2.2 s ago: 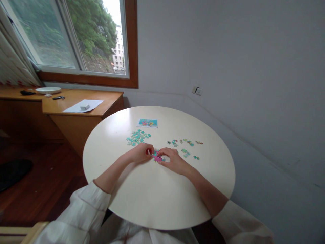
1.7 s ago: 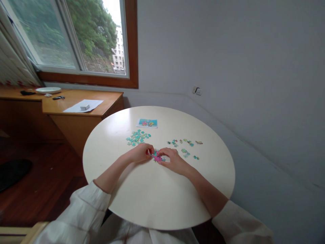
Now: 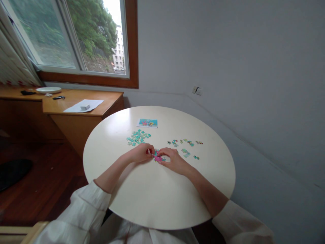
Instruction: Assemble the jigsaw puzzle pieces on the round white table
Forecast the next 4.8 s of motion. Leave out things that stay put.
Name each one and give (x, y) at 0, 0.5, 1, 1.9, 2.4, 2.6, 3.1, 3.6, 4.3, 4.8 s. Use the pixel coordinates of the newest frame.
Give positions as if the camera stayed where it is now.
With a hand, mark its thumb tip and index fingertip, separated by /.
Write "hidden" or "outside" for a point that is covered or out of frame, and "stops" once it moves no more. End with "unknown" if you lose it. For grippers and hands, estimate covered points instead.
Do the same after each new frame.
right hand: (159, 161)/(158, 157) (159, 161)/(157, 156) (160, 157)/(159, 155) (167, 155)/(160, 160) (168, 154)/(162, 159) (171, 150)/(164, 154) (185, 143)/(179, 141) stops

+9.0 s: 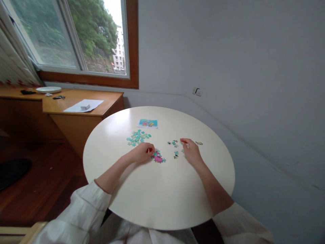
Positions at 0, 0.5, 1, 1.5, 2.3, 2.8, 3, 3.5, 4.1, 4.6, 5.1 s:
right hand: (184, 143)/(179, 140) (184, 144)/(179, 140) (183, 143)/(178, 141) (179, 135)/(175, 135) (176, 140)/(175, 138) (176, 141)/(175, 141) (177, 141)/(175, 142) (177, 142)/(176, 142) (177, 142)/(176, 142) (177, 140)/(175, 138) (178, 138)/(175, 136)

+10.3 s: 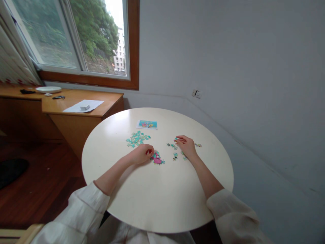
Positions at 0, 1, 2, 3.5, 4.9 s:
teal patterned jigsaw piece: (176, 140) (176, 140) (175, 139) (163, 153) (160, 154)
right hand: (175, 140)/(175, 138) (177, 140)/(176, 138) (175, 140)/(175, 138) (163, 154)/(163, 154) (162, 155)/(160, 156)

